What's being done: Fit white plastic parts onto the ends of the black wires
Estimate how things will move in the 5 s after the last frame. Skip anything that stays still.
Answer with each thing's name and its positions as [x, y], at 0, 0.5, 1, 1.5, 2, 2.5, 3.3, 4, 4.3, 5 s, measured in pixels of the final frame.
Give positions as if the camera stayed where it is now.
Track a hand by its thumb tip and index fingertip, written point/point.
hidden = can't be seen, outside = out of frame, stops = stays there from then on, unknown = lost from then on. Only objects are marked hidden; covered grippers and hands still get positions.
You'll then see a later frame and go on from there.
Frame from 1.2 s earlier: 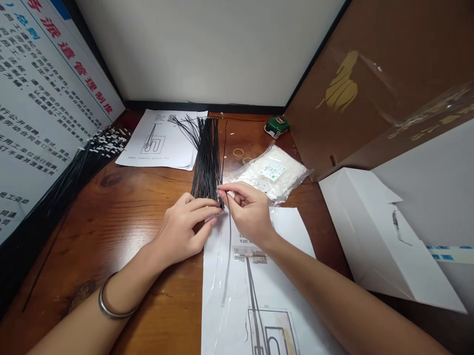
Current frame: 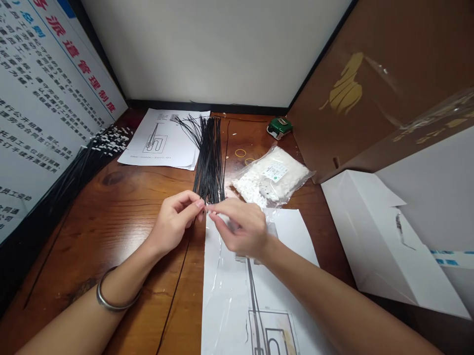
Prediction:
thin black wire: [180, 274] [200, 275] [182, 274] [183, 274] [183, 277] [180, 276] [185, 278] stops
small white plastic connector: [209, 207] [213, 202] [217, 197] [219, 193] [219, 194] [217, 196] [216, 196] [214, 196] [213, 197] [218, 203]
left hand: [206, 201]/[203, 214] [208, 197]/[213, 207] [210, 200]/[213, 196] [217, 202]/[214, 208] [219, 209]/[218, 215] [217, 205]/[216, 211] [218, 201]/[214, 204] [215, 198]/[211, 201] stops
right hand: [216, 214]/[203, 211] [211, 223]/[200, 231] [219, 205]/[218, 197] [221, 197]/[219, 190] [221, 198]/[215, 189] [217, 200]/[216, 197] [219, 199]/[215, 197] [218, 196]/[213, 198] [216, 199]/[212, 200] [221, 204]/[219, 218]

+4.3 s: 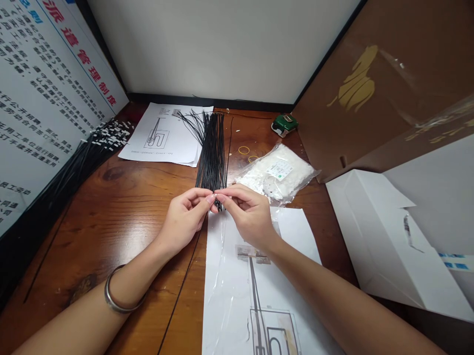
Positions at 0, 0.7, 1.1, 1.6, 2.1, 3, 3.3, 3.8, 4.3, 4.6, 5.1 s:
thin black wire: [186, 276] [186, 276] [182, 276] [174, 278] [176, 276] [178, 278] [176, 277] [176, 277] [153, 257] [221, 226] [228, 221]
small white plastic connector: [216, 194] [221, 200] [219, 199] [220, 202] [221, 200] [224, 201] [225, 198] [232, 197] [239, 189] [235, 192] [237, 189]
left hand: [219, 195]/[215, 198] [218, 196]/[213, 199] [223, 202]/[217, 201] [223, 207]/[218, 201] [222, 206]/[220, 200] [225, 203]/[220, 202] [228, 209]/[216, 208] [228, 207]/[214, 209] [219, 200]/[222, 203] [230, 226]/[221, 247] [230, 245]/[201, 260]
right hand: [219, 196]/[215, 197] [224, 202]/[222, 216] [221, 201]/[219, 216] [221, 203]/[223, 218] [223, 200]/[224, 215] [225, 198]/[227, 212] [226, 195]/[223, 207] [232, 197]/[231, 212] [240, 190]/[240, 204] [236, 192]/[234, 206] [237, 189]/[234, 203]

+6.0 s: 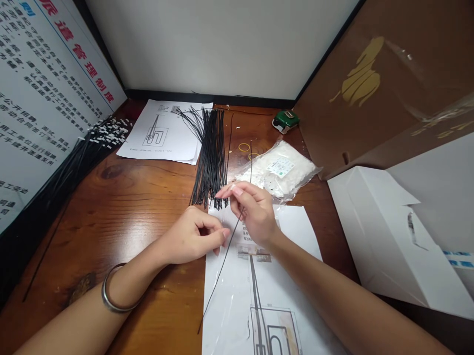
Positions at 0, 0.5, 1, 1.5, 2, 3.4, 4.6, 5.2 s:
thin black wire: [235, 229] [224, 231] [194, 260] [174, 279] [164, 276] [167, 276] [167, 277] [170, 270]
small white plastic connector: [233, 188] [234, 184] [235, 184] [224, 197] [241, 182] [222, 204] stops
left hand: [231, 231]/[220, 254] [228, 234]/[219, 245] [233, 227]/[221, 248] [228, 214]/[222, 236] [225, 205]/[223, 208] [224, 205]/[216, 209] [225, 209]/[224, 221] [228, 214]/[228, 225]
right hand: [234, 187]/[226, 199] [234, 187]/[225, 198] [233, 189]/[223, 202] [228, 195]/[219, 206] [241, 184]/[233, 196] [223, 207]/[232, 225] [232, 191]/[231, 208] [236, 195]/[239, 213]

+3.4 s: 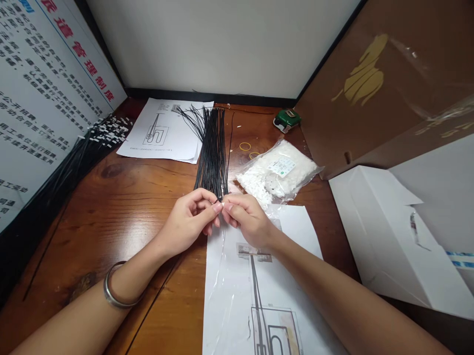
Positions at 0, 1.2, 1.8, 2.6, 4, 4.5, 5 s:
thin black wire: [167, 276] [168, 277] [170, 270] [160, 277] stops
left hand: [225, 205]/[217, 209] [226, 209]/[224, 221] [229, 214]/[228, 225] [229, 214]/[224, 222] [224, 208]/[221, 218] stops
right hand: [224, 206]/[233, 225] [233, 191]/[232, 207] [237, 195]/[240, 213] [229, 201]/[235, 220] [227, 203]/[236, 223] [228, 204]/[241, 221] [229, 203]/[242, 221]

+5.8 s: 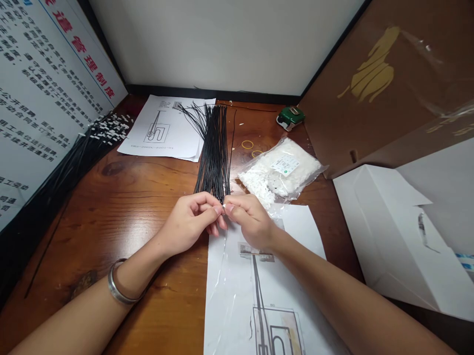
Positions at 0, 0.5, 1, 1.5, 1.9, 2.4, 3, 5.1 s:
thin black wire: [156, 276] [155, 277] [157, 276] [157, 277] [157, 277] [157, 277] [158, 277] [53, 179]
small white plastic connector: [224, 206] [224, 203] [224, 205] [222, 203] [222, 204] [221, 204] [221, 204] [114, 81]
left hand: [227, 210]/[221, 218] [228, 207]/[222, 215] [226, 204]/[221, 210] [227, 205]/[221, 211] [227, 205]/[221, 211] [227, 205]/[220, 211] [225, 205]/[221, 211] [98, 136]/[96, 149]
right hand: [225, 204]/[234, 227] [226, 202]/[233, 224] [228, 201]/[236, 220] [226, 203]/[234, 222] [225, 203]/[232, 222] [224, 203]/[231, 223] [224, 204]/[229, 224] [252, 178]/[249, 185]

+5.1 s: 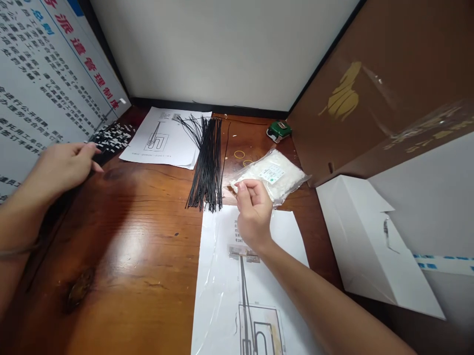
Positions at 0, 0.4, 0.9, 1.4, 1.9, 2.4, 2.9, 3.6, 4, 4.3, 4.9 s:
thin black wire: hidden hidden hidden hidden [222, 159] [220, 154] [209, 190] [208, 205] [180, 260] [175, 267] hidden
left hand: [106, 146]/[104, 157] [173, 153]/[172, 143] [226, 156]/[219, 153] [227, 157]/[218, 156] [220, 157]/[219, 159] [220, 146]/[218, 149] [213, 179]/[202, 182] [212, 198]/[203, 203] [186, 176]/[194, 184] [170, 170]/[186, 186] [189, 175]/[195, 199]
right hand: [240, 185]/[237, 192] [269, 186]/[269, 191] [262, 195]/[259, 189] [262, 195]/[257, 195] [263, 193]/[259, 194] [264, 188]/[260, 192] [233, 208]/[230, 206] [221, 237]/[221, 249] [188, 315]/[187, 335] [186, 328]/[179, 349] unknown

